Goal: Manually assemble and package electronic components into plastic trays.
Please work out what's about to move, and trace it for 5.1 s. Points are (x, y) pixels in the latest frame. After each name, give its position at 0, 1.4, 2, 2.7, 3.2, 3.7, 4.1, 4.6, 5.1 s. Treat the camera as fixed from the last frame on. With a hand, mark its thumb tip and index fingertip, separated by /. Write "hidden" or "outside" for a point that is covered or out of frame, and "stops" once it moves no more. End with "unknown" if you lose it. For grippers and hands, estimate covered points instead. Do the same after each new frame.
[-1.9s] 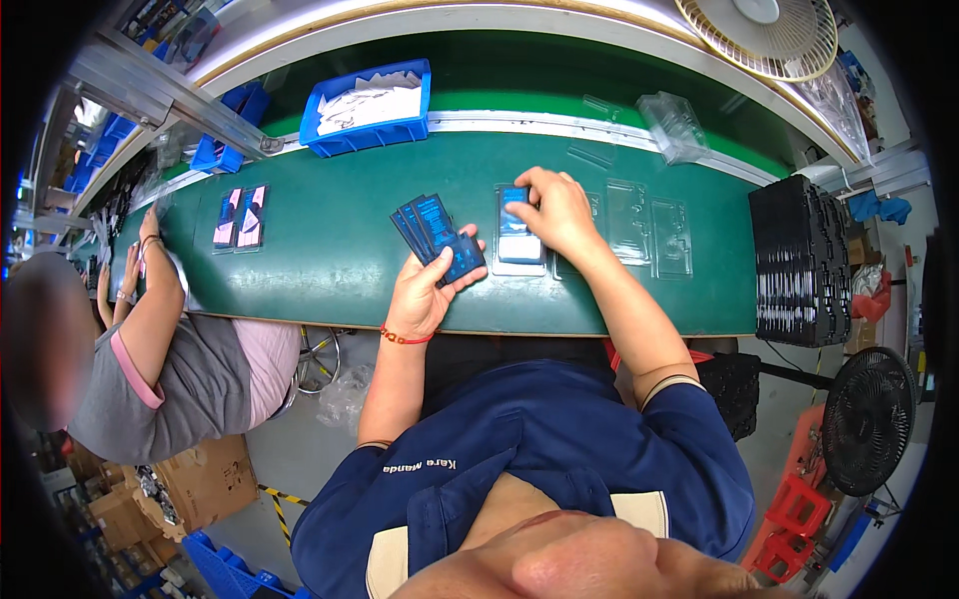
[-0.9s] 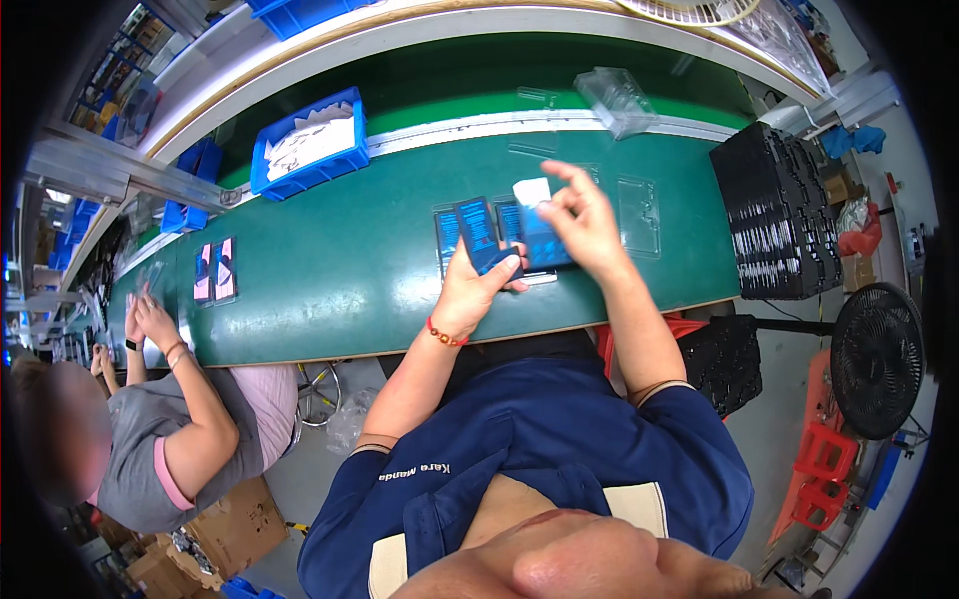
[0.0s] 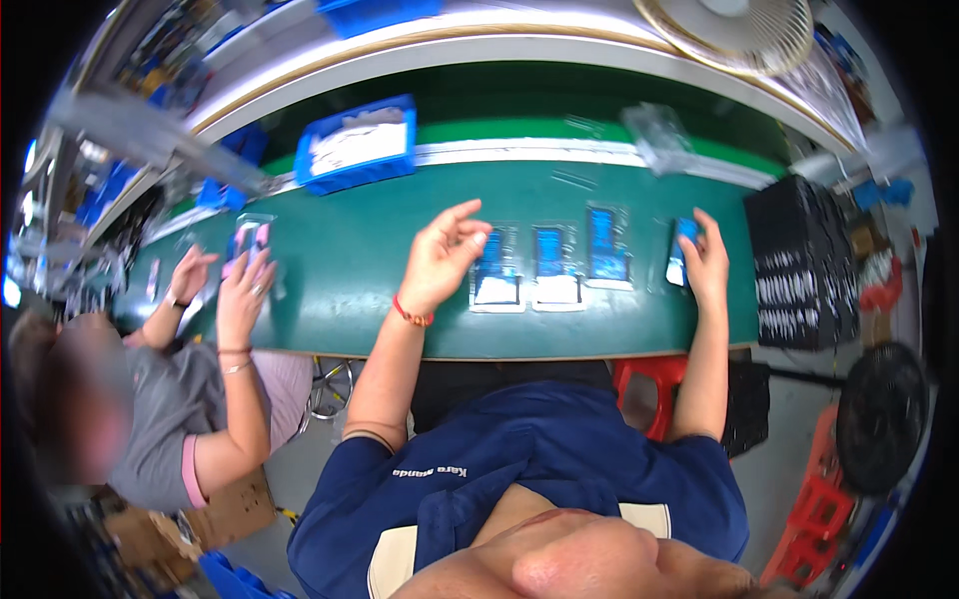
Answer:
black and blue L-shaped battery: (551, 259) (551, 259) (551, 259) (551, 259) (551, 259) (551, 259) (551, 259) (551, 259) (519, 258)
black and blue L-shaped battery: (604, 247) (604, 247) (604, 247) (604, 247) (604, 247) (604, 247) (604, 247) (604, 247) (567, 248)
black and blue L-shaped battery: (682, 252) (633, 254) (633, 254) (633, 254) (633, 254) (633, 254) (633, 254) (633, 254) (617, 255)
clear plastic tray: (557, 270) (557, 270) (557, 270) (557, 270) (557, 270) (557, 270) (557, 270) (557, 270) (535, 267)
clear plastic tray: (608, 249) (608, 249) (608, 249) (608, 249) (608, 249) (608, 249) (608, 249) (608, 249) (582, 249)
clear plastic tray: (670, 255) (670, 255) (670, 255) (670, 255) (670, 255) (670, 255) (670, 255) (670, 255) (626, 255)
white triangular pick: hidden (429, 203) (488, 284) (470, 285) (470, 285) (470, 285) (470, 285) (470, 285) hidden
white triangular pick: hidden (438, 192) (513, 267) (520, 272) stops
white triangular pick: hidden hidden hidden hidden (329, 124) (517, 216) (565, 232) (580, 240) (575, 239)
white triangular pick: hidden hidden hidden hidden (330, 128) (524, 224) (583, 245) (628, 253) (616, 257)
bunch of white triangular picks: hidden hidden hidden hidden (326, 123) (504, 212) (524, 226) (357, 136) hidden
left hand: (482, 237)/(479, 202) (421, 197)/(424, 188) (487, 274)/(491, 266) (386, 130)/(382, 128) (320, 121)/(317, 119) (511, 217)/(506, 194) (521, 223)/(521, 211) (369, 133)/(367, 125) (533, 299)/(510, 258)
right hand: (683, 241)/(696, 213) (541, 231)/(548, 205) (523, 268)/(515, 253) (532, 260)/(535, 256) (526, 259)/(531, 257) (534, 219)/(533, 204) (576, 230)/(581, 226) (619, 235)/(632, 228) (591, 308)/(585, 249)

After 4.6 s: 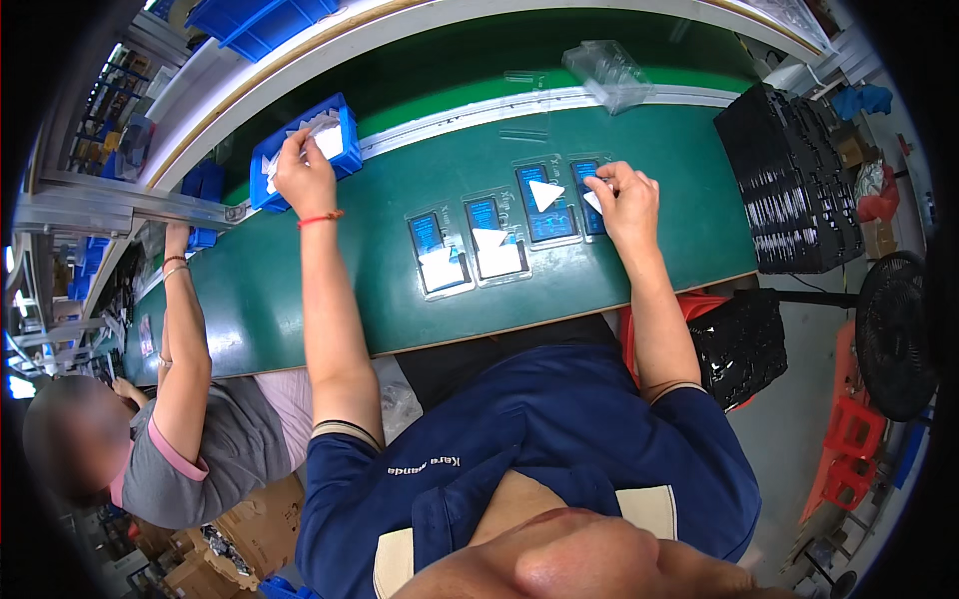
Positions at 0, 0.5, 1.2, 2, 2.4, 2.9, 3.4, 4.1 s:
black and blue L-shaped battery: (430, 244) (425, 243) (231, 296) hidden hidden hidden hidden hidden
black and blue L-shaped battery: (487, 228) (472, 227) (249, 284) (234, 296) hidden hidden hidden hidden
black and blue L-shaped battery: (542, 204) (530, 206) (279, 292) (202, 310) stops
black and blue L-shaped battery: (589, 192) (571, 204) (304, 271) (220, 305) stops
clear plastic tray: (439, 253) (425, 255) (229, 301) hidden hidden hidden hidden hidden
clear plastic tray: (496, 238) (485, 237) (252, 288) (235, 302) hidden hidden hidden hidden
clear plastic tray: (547, 205) (536, 207) (282, 294) (203, 312) stops
clear plastic tray: (593, 195) (577, 203) (306, 275) (221, 307) stops
white triangular pick: (489, 240) (489, 242) (252, 294) hidden hidden hidden hidden hidden
white triangular pick: (545, 195) (538, 195) (274, 281) (263, 293) stops
white triangular pick: (595, 199) (581, 206) (436, 247) (298, 298) stops
black plastic battery tray: (817, 172) (817, 172) (817, 172) (819, 165) (809, 353) (748, 349) (753, 340) (753, 340)
left hand: (310, 140)/(307, 133) (507, 266)/(474, 229) (260, 299)/(241, 283) (524, 247)/(533, 225) (511, 242)/(518, 218) (511, 242)/(518, 218) (538, 231)/(537, 213) (508, 190)/(512, 189)
right hand: (585, 182)/(598, 172) (570, 263)/(551, 204) (317, 318)/(288, 272) (809, 194)/(818, 177) (797, 304)/(806, 314) (721, 309)/(728, 313) (629, 129)/(655, 98) (526, 221)/(547, 177)

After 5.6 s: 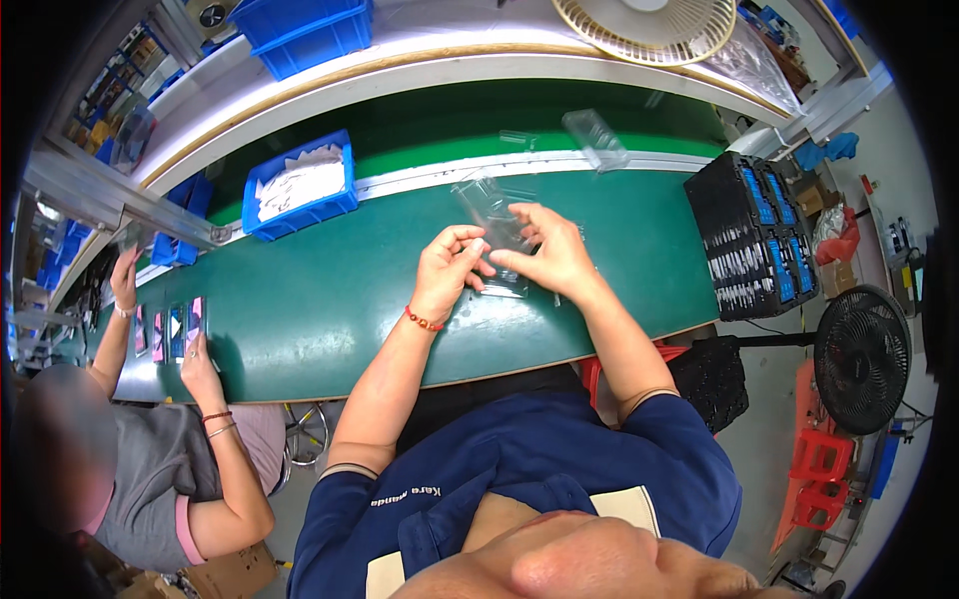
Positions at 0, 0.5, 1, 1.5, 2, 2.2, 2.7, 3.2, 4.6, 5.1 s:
clear plastic tray: (482, 217) (438, 248) (430, 248) (415, 266) stops
clear plastic tray: (502, 222) (617, 233) (582, 233) (569, 242) stops
black and blue L-shaped battery: hidden hidden hidden hidden hidden hidden hidden hidden (516, 281) (440, 280)
black and blue L-shaped battery: hidden hidden hidden hidden hidden hidden hidden hidden (511, 299) (323, 326)
black and blue L-shaped battery: hidden hidden hidden hidden hidden hidden hidden hidden (515, 281) (390, 304)
black and blue L-shaped battery: hidden hidden hidden hidden hidden hidden hidden hidden (513, 284) (363, 295)
left hand: (479, 240)/(481, 235) (415, 247)/(416, 255) (480, 317)/(479, 272) (454, 317)/(439, 279) (447, 312)/(438, 283) (448, 312)/(442, 287) (447, 311)/(441, 292) (442, 310)/(436, 294) (545, 327)/(535, 274) (404, 318)/(408, 301)
right hand: (499, 253)/(515, 205) (599, 261)/(630, 233) (551, 306)/(557, 255) (684, 239)/(702, 217) (775, 217)/(792, 237) (774, 220)/(794, 235) (750, 219)/(778, 234) (745, 163)/(765, 173) (474, 244)/(508, 240) (426, 256)/(421, 239)

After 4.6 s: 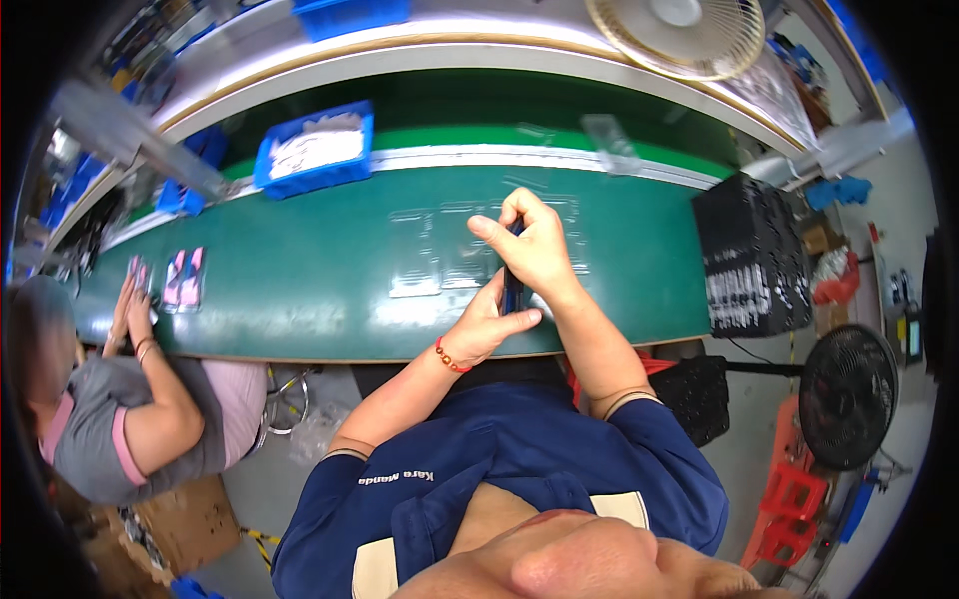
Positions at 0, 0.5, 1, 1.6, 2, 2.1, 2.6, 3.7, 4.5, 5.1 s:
clear plastic tray: (414, 255) (414, 255) (414, 255) (414, 255) (414, 255) (414, 255) (414, 255) (389, 260) (336, 262) (336, 262)
clear plastic tray: (465, 247) (465, 247) (465, 247) (465, 247) (465, 247) (465, 247) (465, 247) (450, 255) (404, 271) (404, 271)
clear plastic tray: (565, 232) (565, 232) (565, 232) (565, 232) (565, 232) (565, 232) (565, 232) (554, 239) (500, 247) (500, 247)
black and blue L-shaped battery: (512, 267) (438, 259) (403, 246) (454, 245) (448, 234) (448, 234) (448, 234) (447, 245) (400, 262) (400, 262)
black and blue L-shaped battery: (508, 270) (319, 279) (317, 276) (387, 254) (387, 254) (387, 254) (387, 254) (383, 245) (336, 262) (336, 262)
black and blue L-shaped battery: (511, 268) (365, 280) (367, 272) (417, 251) (515, 231) (512, 234) (519, 227) (438, 256) stops
black and blue L-shaped battery: (509, 270) (336, 268) (339, 274) (380, 254) (426, 255) (425, 253) (434, 249) (545, 229) (494, 244) (494, 244)
left hand: (536, 316)/(532, 264) (397, 291)/(404, 275) (391, 292)/(397, 267) (436, 275)/(445, 254) (457, 275)/(458, 254) (456, 274)/(456, 252) (463, 269)/(458, 246) (462, 266)/(441, 229) (329, 159)/(325, 137) (292, 135)/(289, 132)
right hand: (475, 225)/(510, 225) (427, 234)/(423, 217) (403, 255)/(402, 223) (452, 231)/(458, 205) (525, 213)/(523, 196) (527, 216)/(525, 197) (510, 228)/(518, 197) (544, 250)/(559, 210) (495, 281)/(507, 230) (496, 280)/(506, 230)

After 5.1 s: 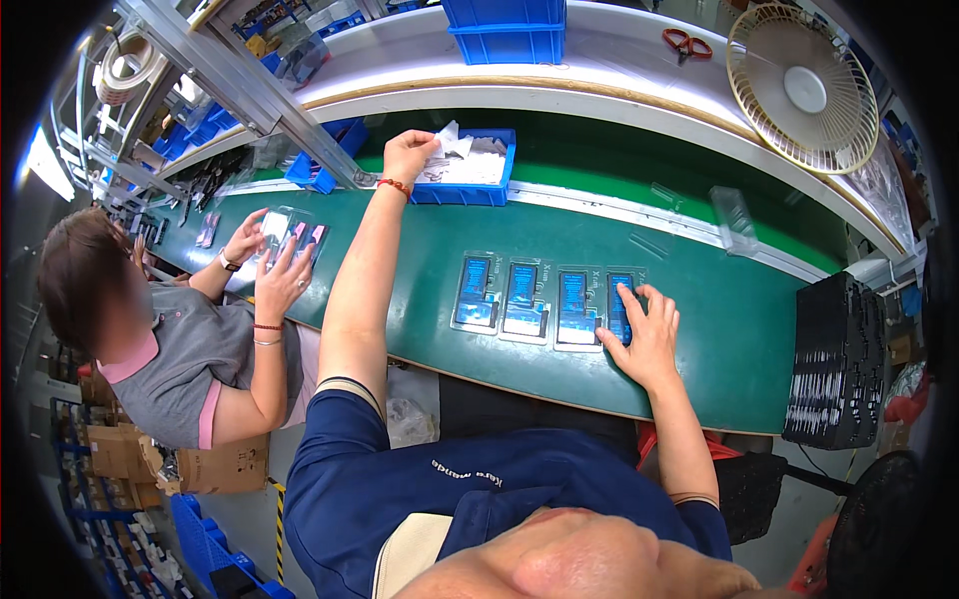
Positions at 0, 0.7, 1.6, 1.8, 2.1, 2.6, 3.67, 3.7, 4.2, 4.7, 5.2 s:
clear plastic tray: (478, 292) (478, 292) (478, 292) (478, 292) (478, 292) (478, 292) (478, 292) (478, 292) (350, 272) (290, 270) (290, 270)
clear plastic tray: (526, 301) (526, 301) (526, 301) (526, 301) (526, 301) (526, 301) (526, 301) (526, 301) (381, 268) (312, 273) (312, 273)
clear plastic tray: (578, 310) (578, 310) (578, 310) (578, 310) (578, 310) (578, 310) (578, 310) (578, 310) (417, 281) (383, 279) (347, 277)
clear plastic tray: (623, 308) (623, 308) (623, 308) (623, 308) (623, 308) (623, 308) (611, 312) (613, 312) (458, 270) (367, 271) (371, 272)
black and blue L-shaped battery: (521, 294) (521, 294) (521, 294) (521, 294) (521, 294) (521, 294) (521, 294) (521, 294) (379, 259) (312, 268) (312, 268)
black and blue L-shaped battery: (475, 286) (475, 286) (475, 286) (475, 286) (475, 286) (475, 286) (475, 286) (475, 286) (352, 260) (291, 266) (291, 266)
black and blue L-shaped battery: (574, 305) (574, 305) (574, 305) (574, 305) (574, 305) (574, 305) (574, 305) (574, 305) (416, 268) (380, 270) (348, 272)
black and blue L-shaped battery: (619, 304) (619, 304) (619, 304) (619, 304) (619, 304) (619, 304) (608, 309) (609, 309) (456, 263) (366, 265) (371, 268)
bunch of white triangular picks: (450, 142) (471, 180) (513, 301) (525, 301) (541, 314) (542, 305) hidden hidden hidden hidden hidden
white triangular pick: hidden hidden (560, 299) (571, 302) (571, 303) (571, 304) (571, 304) (571, 304) (412, 278) (379, 275) (342, 272)
white triangular pick: hidden hidden hidden hidden (555, 310) (617, 305) (607, 310) (607, 311) (450, 283) (410, 280) (370, 276)
white triangular pick: hidden hidden hidden hidden hidden (548, 304) (517, 306) (517, 306) (381, 282) (310, 276) (310, 276)
white triangular pick: hidden hidden hidden hidden hidden (537, 307) (480, 293) stops
clear plastic tray: hidden hidden hidden hidden hidden hidden hidden hidden (646, 247) (646, 247) (661, 229)
left hand: (439, 142)/(436, 139) (463, 184)/(459, 167) (512, 297)/(511, 263) (523, 303)/(525, 259) (540, 317)/(549, 273) (540, 308)/(547, 281) (464, 202)/(448, 174) (484, 231)/(468, 200) (395, 283)/(380, 253) (371, 262)/(356, 241) (637, 288)/(658, 253)
right hand: (605, 332)/(626, 287) (585, 298)/(601, 263) (569, 291)/(568, 282) (566, 303)/(569, 285) (557, 307)/(555, 301) (624, 297)/(633, 286) (589, 343)/(593, 290) (597, 353)/(598, 297) (433, 324)/(425, 280) (650, 284)/(661, 254) (844, 375)/(857, 357)

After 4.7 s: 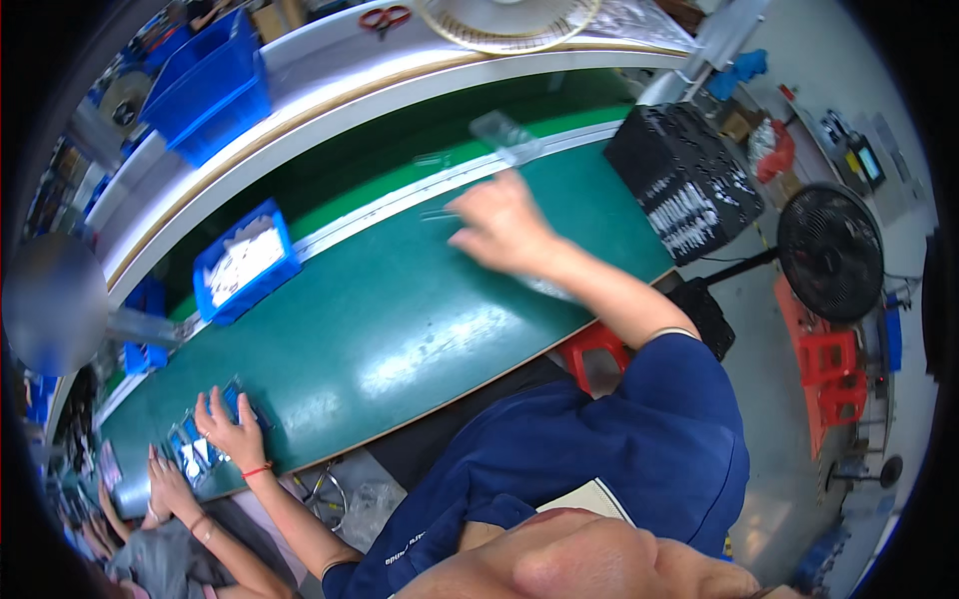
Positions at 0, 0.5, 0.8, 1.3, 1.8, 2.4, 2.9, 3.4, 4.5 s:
black plastic battery tray: (709, 168) (711, 158) (774, 251) (695, 342) (702, 317) stops
clear plastic tray: (253, 407) (226, 428) hidden hidden hidden hidden hidden hidden hidden
black and blue L-shaped battery: (247, 401) (224, 424) hidden hidden hidden hidden hidden hidden hidden
white triangular pick: (248, 407) (220, 426) hidden hidden hidden hidden hidden hidden hidden
white triangular pick: (273, 391) (242, 413) hidden hidden hidden hidden hidden hidden hidden
clear plastic tray: (439, 219) (443, 191) (439, 204) (442, 226) (395, 260) (391, 266) (390, 267) (384, 272) (384, 272)
clear plastic tray: hidden hidden hidden hidden (505, 135) (508, 124) (510, 129) (493, 174) (467, 267)
clear plastic tray: hidden hidden hidden hidden hidden (509, 126) (511, 131) (494, 175) (495, 239)
clear plastic tray: hidden hidden hidden hidden hidden (511, 127) (513, 132) (496, 176) (559, 231)
left hand: (239, 398)/(214, 390) (460, 252)/(458, 212) (447, 244)/(444, 216) (446, 265)/(446, 252) (445, 295)/(430, 296) (440, 301)/(427, 301) (440, 302)/(429, 301) (461, 273)/(451, 263) (448, 268)/(451, 274)
right hand: (466, 242)/(457, 212) (698, 182)/(699, 161) (743, 228)/(757, 218) (670, 312)/(673, 313) (570, 251)/(575, 227) (509, 151)/(527, 118) (511, 155)/(533, 117) (500, 206)/(505, 167) (486, 262)/(506, 220)

